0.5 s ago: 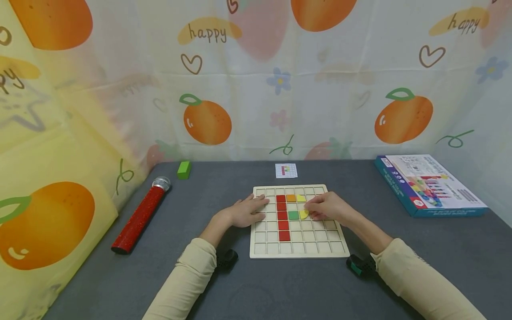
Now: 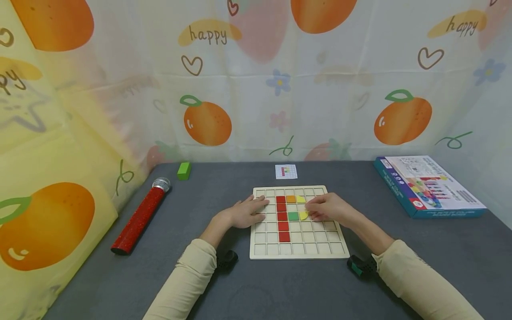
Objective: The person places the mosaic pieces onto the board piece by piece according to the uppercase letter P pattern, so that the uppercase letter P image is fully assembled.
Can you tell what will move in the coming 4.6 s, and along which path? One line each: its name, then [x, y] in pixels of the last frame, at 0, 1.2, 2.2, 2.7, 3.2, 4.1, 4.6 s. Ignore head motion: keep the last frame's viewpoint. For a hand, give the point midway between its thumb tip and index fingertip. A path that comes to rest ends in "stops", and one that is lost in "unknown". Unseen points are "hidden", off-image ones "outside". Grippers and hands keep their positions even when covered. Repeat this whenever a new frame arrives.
yellow square mosaic piece: hidden [355, 218] [355, 218] [355, 217] [358, 216] [345, 209] [332, 206]
right hand: [300, 206] [327, 193] [341, 206] [344, 213] [345, 213] [340, 208] [326, 204]

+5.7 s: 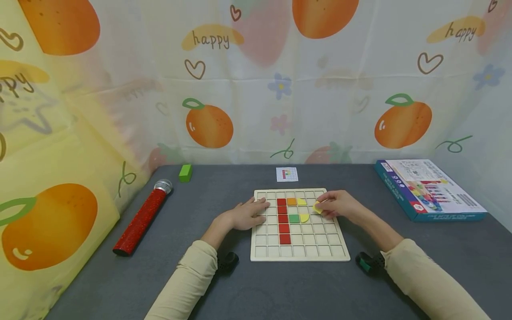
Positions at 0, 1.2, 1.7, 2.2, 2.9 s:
yellow square mosaic piece: [318, 208] [309, 209] [305, 209] stops
right hand: [311, 205] [301, 205] [301, 205] [301, 203] [301, 201]

